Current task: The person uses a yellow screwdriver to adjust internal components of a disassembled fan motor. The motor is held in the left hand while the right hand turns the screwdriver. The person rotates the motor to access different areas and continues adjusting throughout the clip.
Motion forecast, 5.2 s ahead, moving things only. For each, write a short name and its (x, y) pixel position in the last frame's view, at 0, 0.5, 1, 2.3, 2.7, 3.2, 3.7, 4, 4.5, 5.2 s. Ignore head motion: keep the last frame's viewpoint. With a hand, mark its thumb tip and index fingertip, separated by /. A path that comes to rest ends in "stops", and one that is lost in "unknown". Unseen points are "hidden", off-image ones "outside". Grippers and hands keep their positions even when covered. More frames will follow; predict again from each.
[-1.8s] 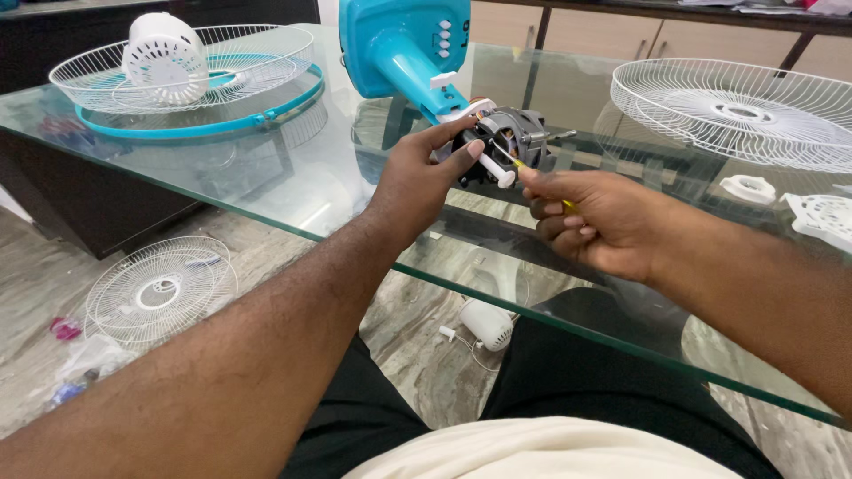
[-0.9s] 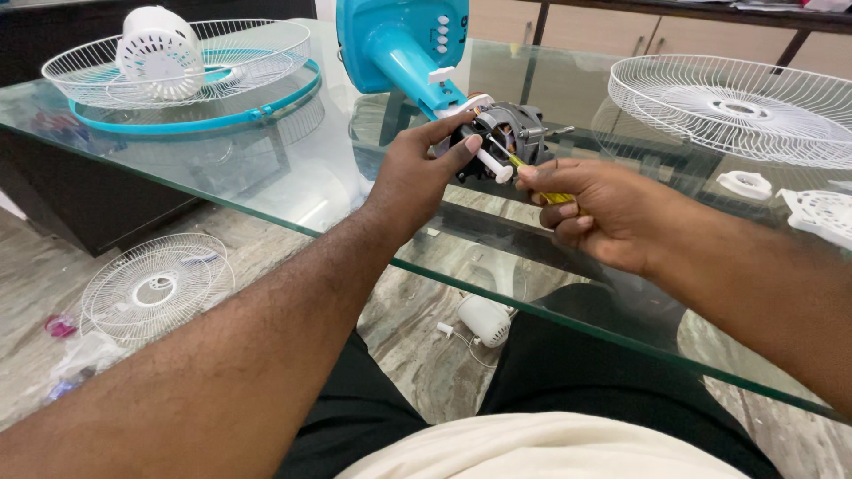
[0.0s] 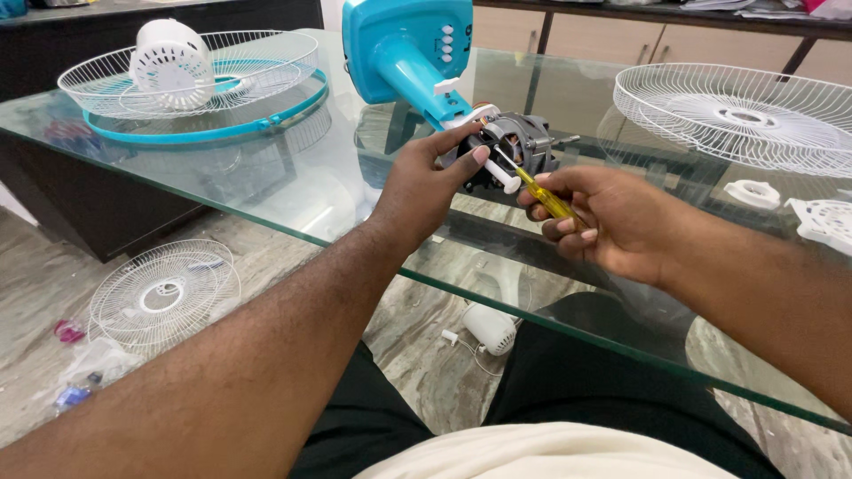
right hand: (543, 177)/(527, 202) (546, 188)/(528, 201) (532, 187)/(534, 199) (539, 173)/(522, 208) (533, 170)/(524, 202) (533, 162)/(510, 205) (526, 168)/(505, 209) (527, 180)/(533, 197) (525, 175)/(525, 207) (533, 187)/(538, 199)

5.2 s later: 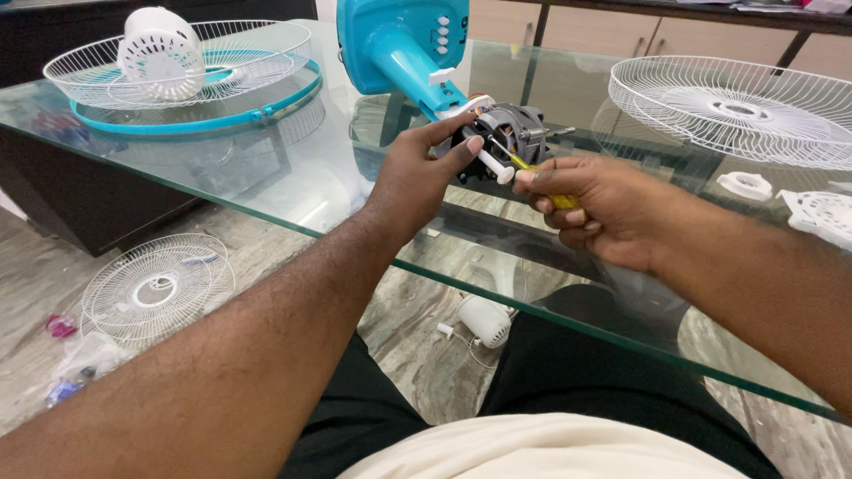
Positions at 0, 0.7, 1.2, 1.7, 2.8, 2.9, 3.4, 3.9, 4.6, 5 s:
right hand: (529, 176)/(535, 188) (543, 155)/(527, 198) (544, 150)/(526, 190) (543, 165)/(532, 193) (547, 163)/(540, 183) (549, 164)/(540, 182) (546, 160)/(536, 172) (527, 168)/(536, 181) (536, 153)/(528, 189) (543, 160)/(529, 195)

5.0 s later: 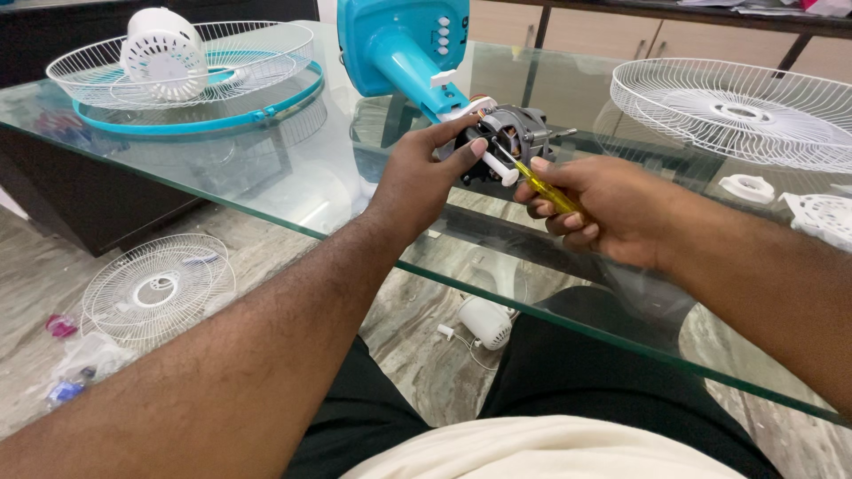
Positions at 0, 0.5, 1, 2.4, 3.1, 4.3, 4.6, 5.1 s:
right hand: (545, 163)/(531, 198) (548, 157)/(526, 196) (546, 151)/(525, 195) (539, 161)/(521, 191) (527, 163)/(532, 185) (529, 157)/(519, 202) (527, 177)/(527, 201) (526, 176)/(529, 201)

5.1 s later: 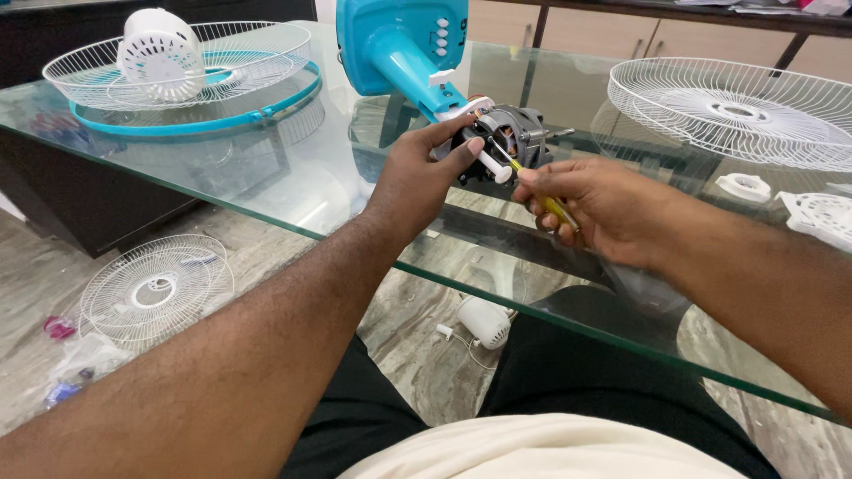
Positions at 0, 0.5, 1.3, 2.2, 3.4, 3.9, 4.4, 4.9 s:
left hand: (480, 144)/(474, 116) (479, 147)/(474, 119) (481, 145)/(475, 117) (482, 145)/(476, 115) (476, 157)/(452, 141) (507, 163)/(446, 152) (502, 161)/(449, 160) (504, 167)/(459, 158)
right hand: (523, 176)/(526, 201) (534, 168)/(523, 200) (535, 162)/(523, 198) (530, 162)/(522, 199) (526, 167)/(506, 201) (520, 165)/(504, 204) (533, 179)/(507, 217) (534, 180)/(522, 213)

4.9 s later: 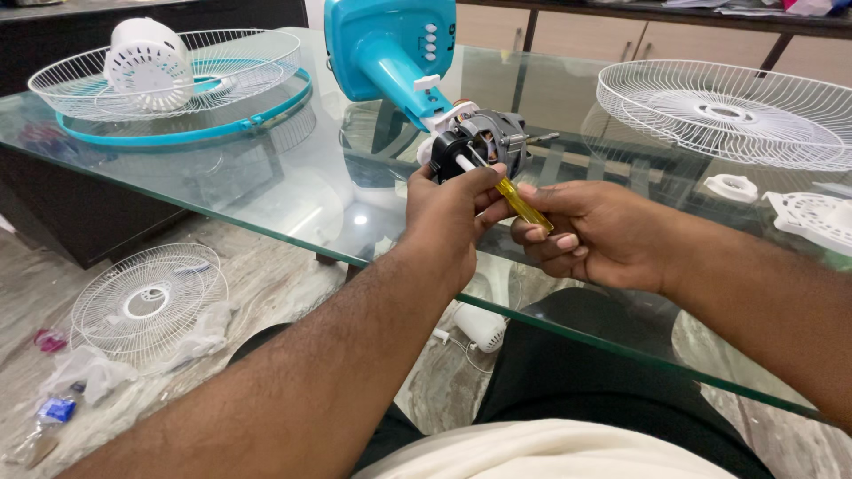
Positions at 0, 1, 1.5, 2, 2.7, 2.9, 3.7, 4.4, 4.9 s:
left hand: (497, 171)/(452, 162) (500, 165)/(450, 124) (508, 164)/(446, 129) stops
right hand: (527, 184)/(516, 217) (524, 186)/(495, 221) (524, 187)/(495, 219) (523, 183)/(494, 220) (538, 187)/(515, 221) (534, 190)/(522, 211) (537, 196)/(513, 221) (527, 179)/(515, 203) (526, 189)/(515, 207)

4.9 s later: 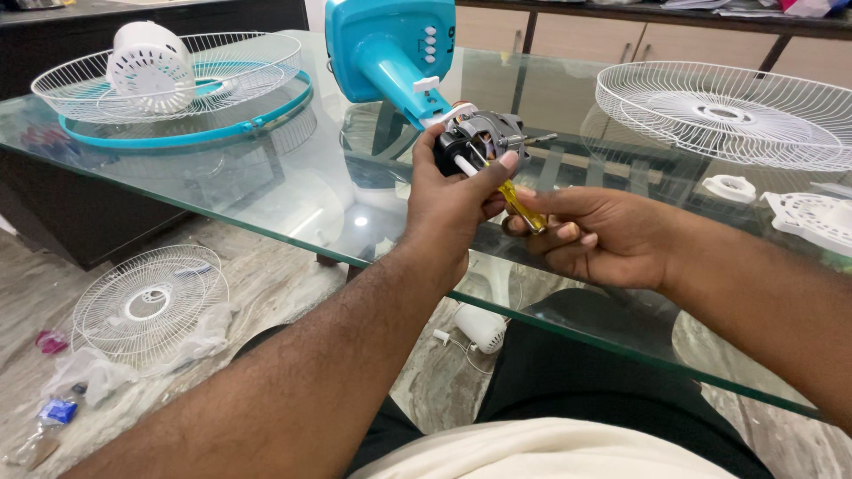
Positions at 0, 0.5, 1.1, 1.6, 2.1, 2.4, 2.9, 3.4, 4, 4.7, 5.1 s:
left hand: (506, 165)/(444, 130) (501, 163)/(440, 131) (508, 165)/(438, 130) (504, 160)/(438, 132) (500, 175)/(436, 131) (503, 167)/(439, 124) (502, 165)/(436, 128) (504, 167)/(432, 128) (499, 165)/(433, 126) (497, 174)/(425, 132) (499, 175)/(422, 132)
right hand: (526, 190)/(514, 209) (532, 191)/(517, 210) (527, 189)/(522, 206) (534, 180)/(518, 196) (530, 187)/(517, 208) (532, 185)/(521, 214) (527, 183)/(513, 200) (512, 194)/(503, 209) (522, 182)/(502, 204) (532, 189)/(507, 201) (536, 174)/(519, 195)

